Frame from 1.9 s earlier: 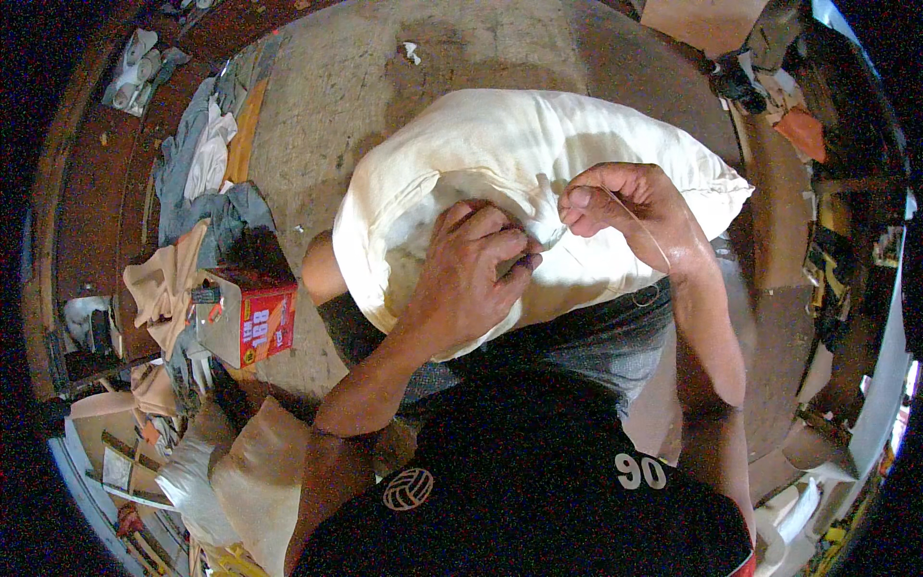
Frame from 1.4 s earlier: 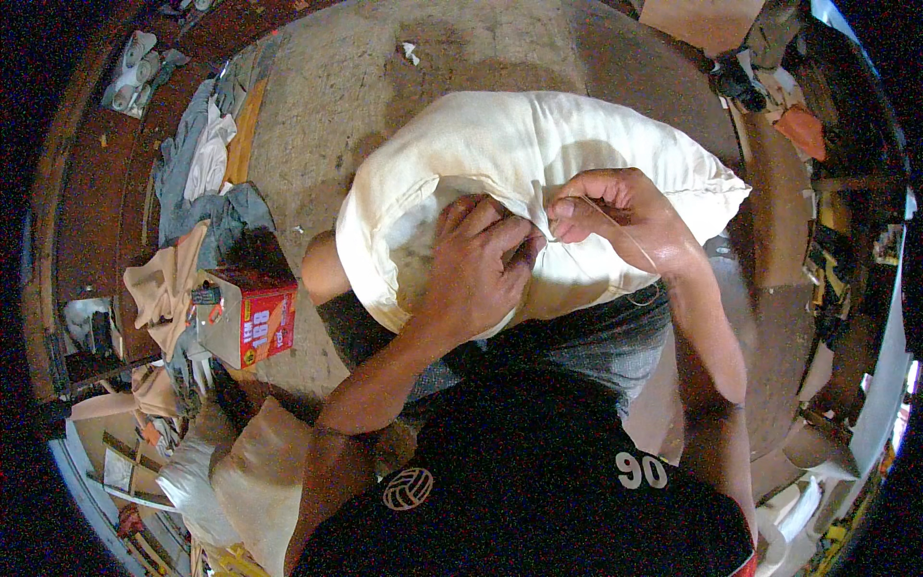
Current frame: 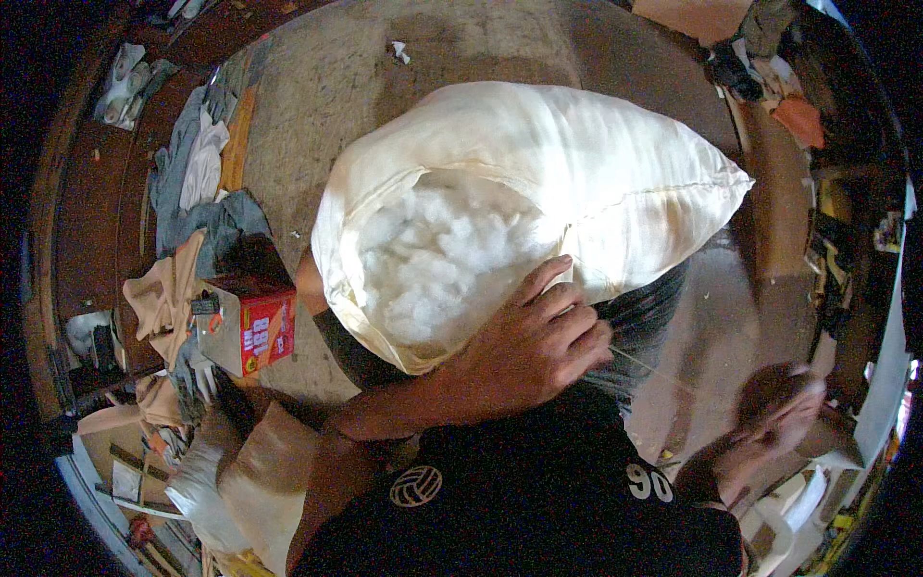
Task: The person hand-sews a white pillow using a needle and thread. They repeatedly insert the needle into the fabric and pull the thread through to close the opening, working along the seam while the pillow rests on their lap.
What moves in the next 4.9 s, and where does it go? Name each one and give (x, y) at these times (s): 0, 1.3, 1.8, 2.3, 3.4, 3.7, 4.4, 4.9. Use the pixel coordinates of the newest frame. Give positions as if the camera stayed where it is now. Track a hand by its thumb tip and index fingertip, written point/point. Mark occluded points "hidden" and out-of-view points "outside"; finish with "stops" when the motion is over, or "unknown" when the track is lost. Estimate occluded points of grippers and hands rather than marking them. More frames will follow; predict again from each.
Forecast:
sewing needle with thread: (786, 404) (560, 202) (556, 204) (558, 200) (553, 196) (552, 198) (558, 199) (555, 227)
left hand: (595, 367)/(601, 333) (490, 239)/(509, 216) (496, 230)/(506, 213) (498, 227)/(512, 205) (504, 224)/(516, 204) (509, 227)/(521, 207) (516, 211)/(510, 197) (533, 279)/(515, 260)
right hand: (760, 404)/(758, 381) (602, 200)/(586, 192) (601, 207)/(585, 200) (599, 204)/(585, 192) (592, 187)/(574, 186) (587, 178)/(564, 183) (577, 180)/(560, 188) (577, 194)/(567, 207)

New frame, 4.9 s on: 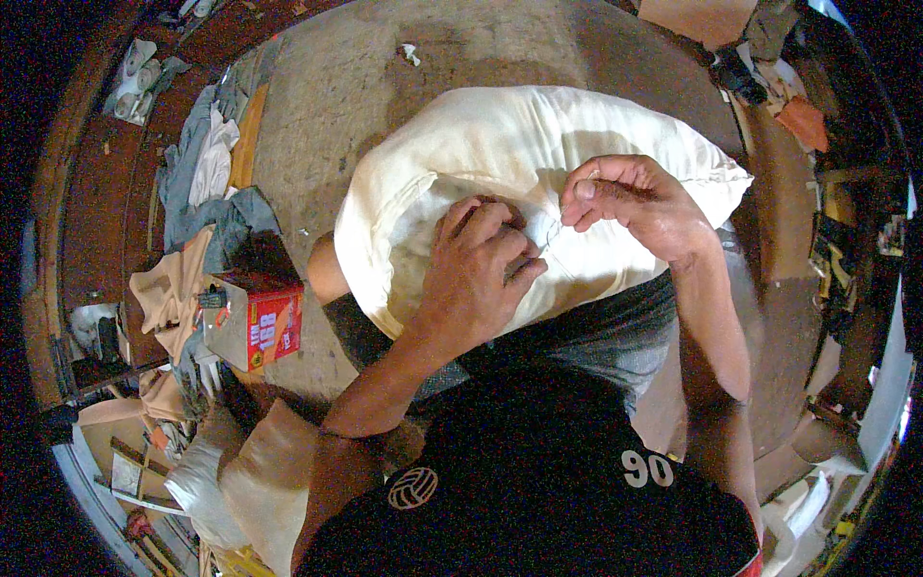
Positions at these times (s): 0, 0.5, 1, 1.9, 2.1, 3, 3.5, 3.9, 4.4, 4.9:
sewing needle with thread: (560, 219) (553, 223) (542, 233) (543, 232) (543, 232) (541, 238) (542, 239) (544, 235) (545, 242) (547, 256)
left hand: (539, 271)/(521, 253) (525, 286)/(509, 271) (513, 283)/(508, 267) (522, 297)/(522, 280) (525, 294)/(509, 282) (511, 281)/(510, 271) (509, 270)/(509, 253) (512, 265)/(516, 244) (530, 283)/(530, 277) (538, 319)/(548, 298)
right hand: (580, 187)/(570, 200) (571, 194)/(560, 213) (557, 212)/(546, 220) (566, 198)/(556, 215) (566, 199)/(555, 216) (557, 214)/(551, 227) (557, 219)/(552, 231) (549, 206)/(537, 195) stops

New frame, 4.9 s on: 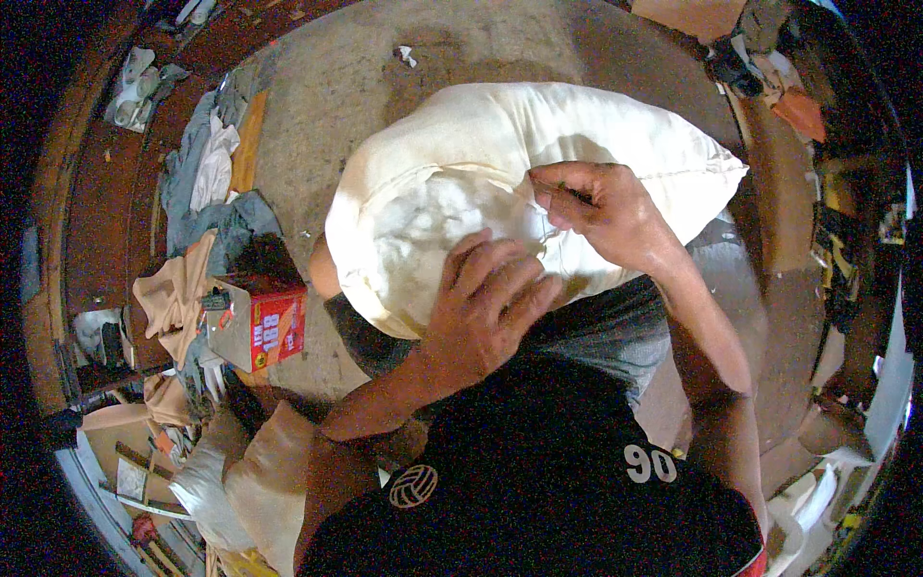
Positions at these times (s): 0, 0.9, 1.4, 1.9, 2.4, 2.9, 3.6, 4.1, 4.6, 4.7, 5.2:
sewing needle with thread: (545, 245) (537, 298) (576, 385) (185, 370) (221, 410) (234, 415) (174, 422) (575, 361) (667, 243) (689, 157) (697, 102)
left hand: (538, 308)/(547, 287) (528, 336)/(530, 319) (539, 411)/(555, 398) (191, 372)/(183, 363) (213, 391)/(209, 382) (227, 405)/(230, 390) (182, 416)/(179, 409) (571, 390)/(584, 383) (487, 278)/(478, 234) (408, 197)/(387, 129) (345, 271)/(327, 227)
right hand: (546, 201)/(540, 185) (544, 212)/(535, 202) (549, 190)/(542, 186) (684, 201)/(643, 175) (545, 337)/(537, 320) (446, 346)/(400, 325) (603, 474)/(554, 459) (576, 393)/(574, 341) (680, 254)/(664, 231) (694, 186)/(686, 163) (701, 130)/(699, 111)

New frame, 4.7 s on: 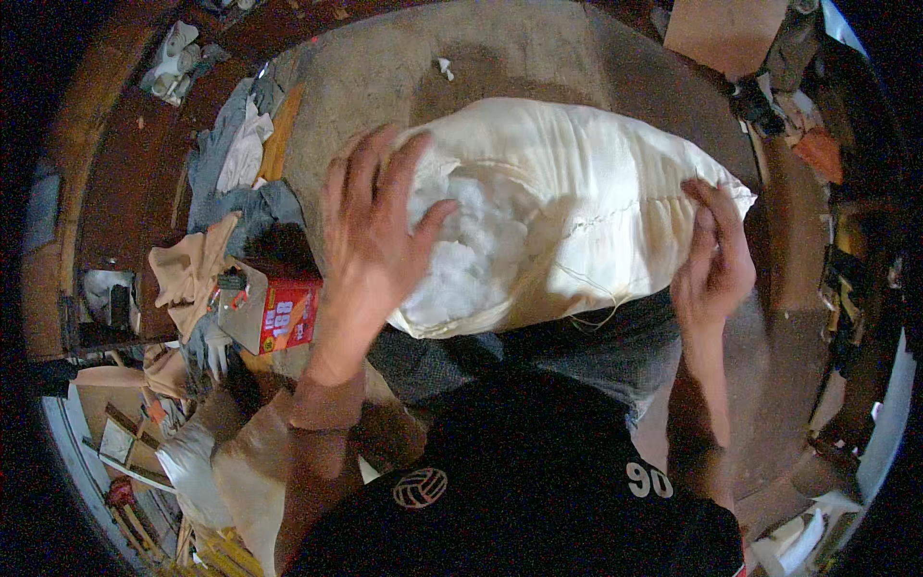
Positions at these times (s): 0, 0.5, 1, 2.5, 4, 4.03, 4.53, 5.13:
sewing needle with thread: (698, 185) (711, 136) (716, 136) (579, 196) (578, 188) (578, 188) (566, 219) (561, 229)
left hand: (437, 201)/(425, 135) (366, 266)/(354, 221) (548, 259)/(557, 224) (528, 217)/(541, 195) (543, 235)/(544, 209) (551, 256)/(552, 228) (538, 279)/(525, 262) (531, 278)/(526, 265)
right hand: (701, 212)/(695, 190) (713, 163)/(712, 145) (715, 163)/(718, 145) (607, 202)/(598, 194) (601, 171)/(584, 178) (600, 170)/(583, 179) (575, 196)/(571, 214) (573, 200)/(567, 219)

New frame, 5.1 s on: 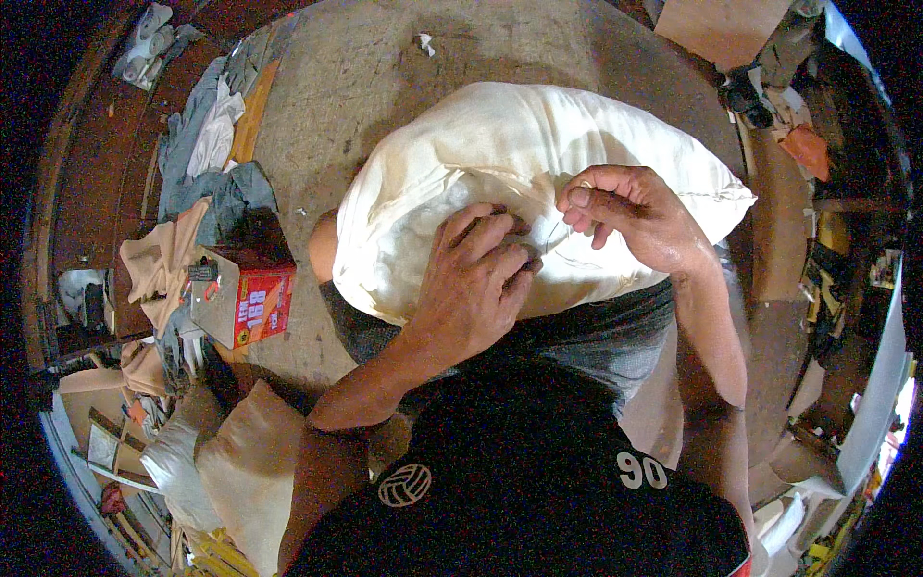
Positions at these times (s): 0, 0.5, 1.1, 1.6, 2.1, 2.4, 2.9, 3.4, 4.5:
sewing needle with thread: (560, 224) (557, 228) (558, 233) (557, 233) (560, 266) (435, 437) (159, 479) (226, 399) (539, 283)
left hand: (524, 273)/(519, 259) (526, 270)/(524, 254) (525, 271)/(525, 248) (532, 266)/(544, 250) (544, 323)/(552, 308) (359, 496)/(379, 496) (109, 457)/(97, 438) (191, 392)/(188, 371) (528, 291)/(530, 275)
right hand: (575, 194)/(565, 212) (575, 195)/(562, 211) (574, 200)/(566, 220) (566, 203)/(561, 215) (563, 197)/(555, 192) (591, 209)/(573, 187) (520, 339)/(492, 326) (542, 386)/(528, 370) (668, 251)/(674, 216)

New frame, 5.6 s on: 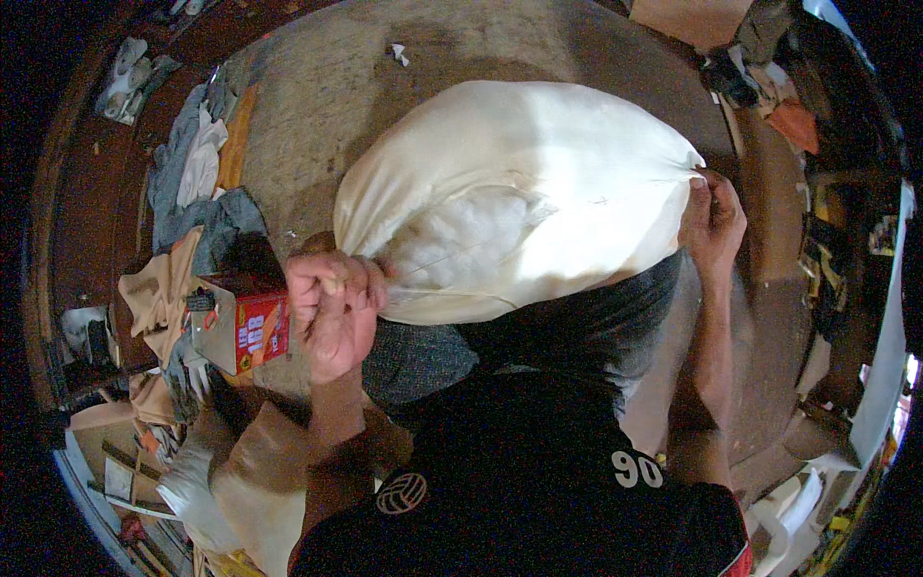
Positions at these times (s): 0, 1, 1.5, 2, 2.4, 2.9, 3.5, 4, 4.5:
sewing needle with thread: (325, 281) (356, 286) (347, 383) (551, 431) (690, 360) (723, 231) (616, 151) (582, 178) (566, 186)
left hand: (329, 287)/(330, 274) (367, 273)/(373, 271) (319, 403)/(329, 397) (262, 433)/(249, 399) (339, 394)/(333, 368) (436, 200)/(451, 172) (436, 205)/(451, 185) (438, 215)/(453, 196) (447, 218)/(468, 196)
right hand: (700, 179)/(699, 173) (740, 203)/(737, 196) (595, 354)/(593, 328) (575, 422)/(556, 413) (695, 353)/(692, 343) (727, 231)/(732, 213) (639, 152)/(632, 141) (607, 178)/(595, 166) (590, 193)/(575, 182)

